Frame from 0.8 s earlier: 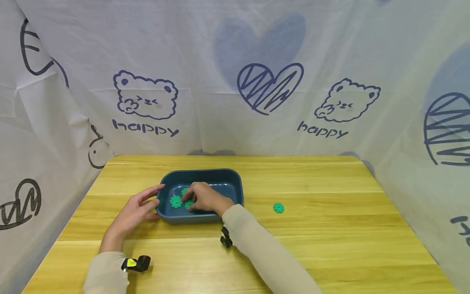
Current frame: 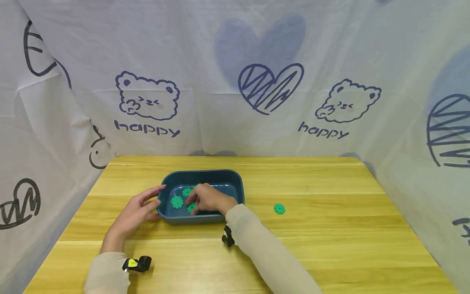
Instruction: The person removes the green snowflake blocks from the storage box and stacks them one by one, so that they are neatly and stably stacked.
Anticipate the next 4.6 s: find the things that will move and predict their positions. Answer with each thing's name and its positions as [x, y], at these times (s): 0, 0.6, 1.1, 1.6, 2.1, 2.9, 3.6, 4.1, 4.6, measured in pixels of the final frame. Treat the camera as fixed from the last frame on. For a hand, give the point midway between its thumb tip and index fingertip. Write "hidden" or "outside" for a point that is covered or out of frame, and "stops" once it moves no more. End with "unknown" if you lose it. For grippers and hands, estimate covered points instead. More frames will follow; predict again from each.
green snowflake block: [192, 208] [195, 194] [223, 196] [255, 201] [271, 202] [281, 206] stops
right hand: [189, 207] [193, 194] [220, 195] [250, 200] [266, 199] [275, 202] stops

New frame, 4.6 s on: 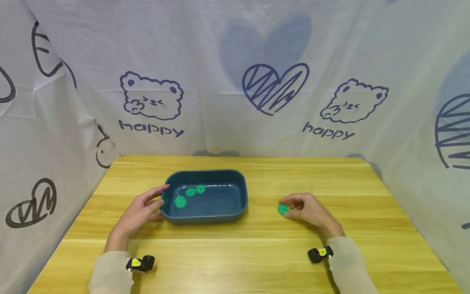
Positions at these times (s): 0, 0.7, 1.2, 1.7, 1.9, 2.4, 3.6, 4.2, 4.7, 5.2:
right hand: [278, 206] [277, 206] [279, 199] [261, 187] [250, 185] [230, 185] [192, 198] [184, 200] [184, 202] [184, 204]

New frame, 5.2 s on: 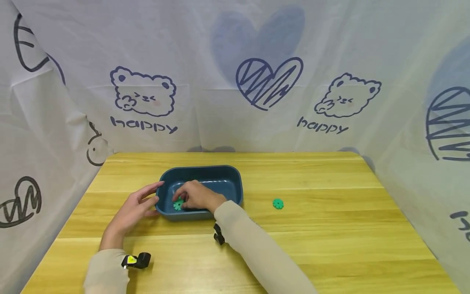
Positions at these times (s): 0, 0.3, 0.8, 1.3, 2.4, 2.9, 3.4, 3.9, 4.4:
green snowflake block: [178, 206] [180, 207] [180, 206] [183, 192] [231, 183] [252, 186] [265, 191] [273, 195] [278, 198]
right hand: [179, 201] [180, 203] [181, 203] [181, 188] [228, 183] [248, 185] [260, 189] [267, 193] [272, 196]

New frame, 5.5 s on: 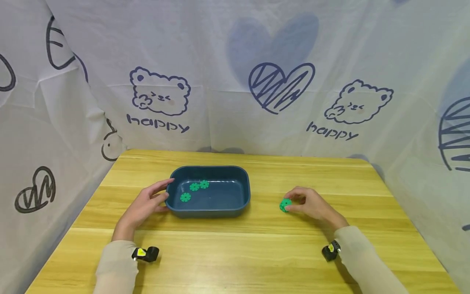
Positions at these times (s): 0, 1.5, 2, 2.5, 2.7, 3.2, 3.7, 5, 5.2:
right hand: [280, 201] [280, 202] [279, 203] [279, 203] [280, 203] [276, 189] [249, 183] [204, 186] [204, 187]

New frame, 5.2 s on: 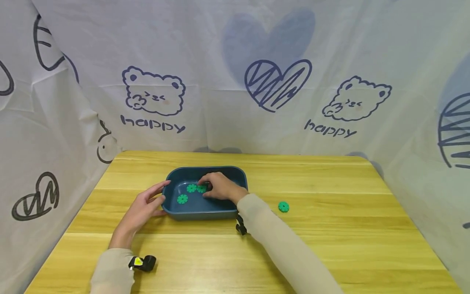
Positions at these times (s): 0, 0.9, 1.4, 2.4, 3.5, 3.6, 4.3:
green snowflake block: [202, 189] [208, 196] [211, 194] [229, 185] [258, 188] [260, 189] [275, 194]
right hand: [201, 188] [204, 194] [207, 192] [225, 185] [253, 189] [255, 189] [269, 193]

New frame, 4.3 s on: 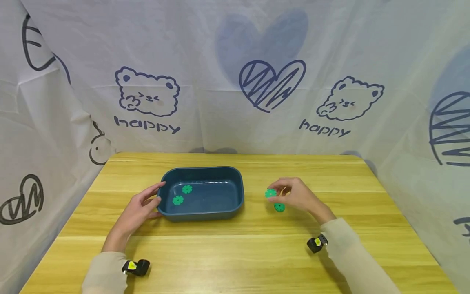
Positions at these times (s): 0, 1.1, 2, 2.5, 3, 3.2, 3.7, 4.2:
green snowflake block: [271, 194] [280, 201] stops
right hand: [265, 193] [274, 201] stops

